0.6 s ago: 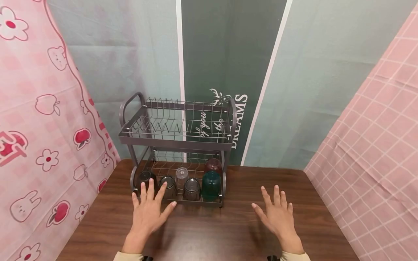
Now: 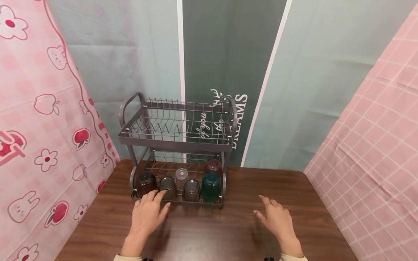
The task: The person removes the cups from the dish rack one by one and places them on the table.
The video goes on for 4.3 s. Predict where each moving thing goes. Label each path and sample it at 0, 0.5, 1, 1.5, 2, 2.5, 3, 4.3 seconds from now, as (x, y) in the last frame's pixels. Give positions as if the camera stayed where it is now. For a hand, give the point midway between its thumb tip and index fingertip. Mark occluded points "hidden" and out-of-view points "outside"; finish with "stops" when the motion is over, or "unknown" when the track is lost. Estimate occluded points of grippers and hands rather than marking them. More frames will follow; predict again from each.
left hand: (170, 200) (177, 198) (188, 197) (198, 193) (205, 191) (212, 186) (217, 182) (223, 179)
right hand: (263, 207) (260, 209) (255, 207) (251, 206) (246, 204) (242, 201) (237, 198) (235, 195)

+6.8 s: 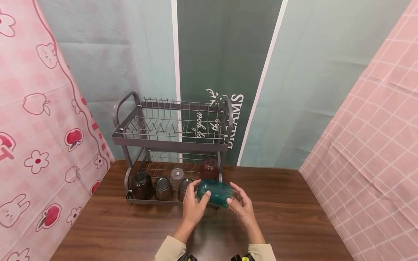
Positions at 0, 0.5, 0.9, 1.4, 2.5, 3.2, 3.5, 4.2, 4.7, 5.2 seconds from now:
teal plastic cup: (215, 194) (220, 191) (225, 193) (230, 194) (236, 191) (235, 185) stops
smoky gray translucent cup: (185, 188) (185, 188) (185, 188) (185, 188) (185, 188) (185, 188) (185, 188) (191, 186) (192, 183) (194, 183)
left hand: (208, 187) (208, 188) (210, 188) (203, 185) (198, 187) stops
right hand: (234, 194) (239, 193) (241, 192) (245, 189) (241, 184) (239, 180) (238, 179) (235, 179) (235, 179) (237, 184)

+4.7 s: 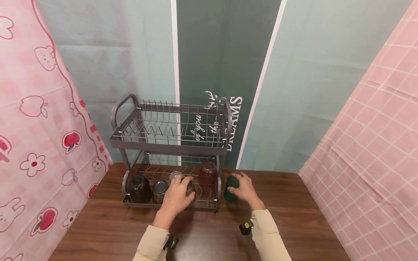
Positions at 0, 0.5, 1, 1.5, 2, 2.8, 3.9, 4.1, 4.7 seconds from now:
smoky gray translucent cup: (189, 188) (190, 188) (192, 191) (195, 194) (203, 197) (207, 200) (225, 200) (230, 201) (240, 203)
left hand: (196, 187) (197, 188) (199, 189) (197, 188) (199, 190) (202, 193) (193, 194) (190, 194) (181, 193)
right hand: (234, 182) (236, 188) (236, 193) (232, 198) (225, 199) (222, 200) (236, 198) (240, 197) (245, 198)

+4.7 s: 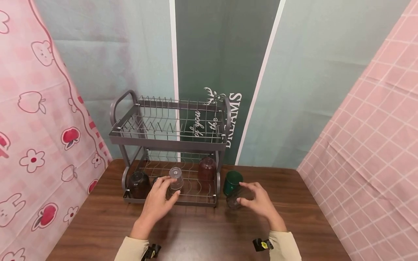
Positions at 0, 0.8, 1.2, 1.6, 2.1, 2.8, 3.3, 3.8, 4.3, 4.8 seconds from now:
smoky gray translucent cup: (239, 198) (247, 193) (248, 190) (249, 188) stops
dark gray translucent cup: (162, 186) (162, 186) (162, 186) (162, 186) (162, 186) (165, 185) (166, 184) (167, 182) (173, 185) (179, 188)
left hand: (180, 189) (171, 187) (171, 185) (172, 184) (171, 184) (169, 183) (171, 181) (174, 181) (181, 186) (187, 188)
right hand: (244, 194) (250, 189) (251, 188) (252, 186) (251, 185) (251, 184) (254, 188) (252, 192) (247, 198) (241, 200)

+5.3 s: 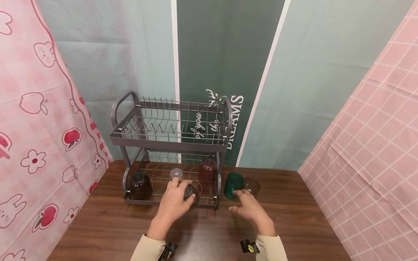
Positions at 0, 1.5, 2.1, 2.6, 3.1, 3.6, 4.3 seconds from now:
dark gray translucent cup: (190, 194) (208, 196) (211, 196) (219, 195) (229, 195) (240, 193) (251, 195)
left hand: (196, 191) (202, 190) (205, 192) (208, 193) (205, 189) (206, 183) (208, 175)
right hand: (235, 203) (226, 195) (224, 193) (230, 193) (236, 192) (245, 190) (254, 192)

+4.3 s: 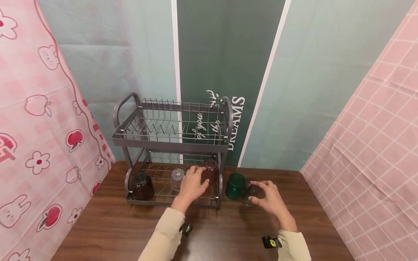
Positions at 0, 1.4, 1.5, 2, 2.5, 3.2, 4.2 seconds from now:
dark gray translucent cup: (253, 195) (266, 196) (267, 195) (266, 191) (265, 190) (265, 190) (269, 189)
left hand: (210, 175) (217, 167) (218, 166) (219, 166) (218, 165) (215, 166) (212, 177)
right hand: (256, 192) (270, 193) (271, 192) (269, 189) (269, 187) (264, 193) (255, 203)

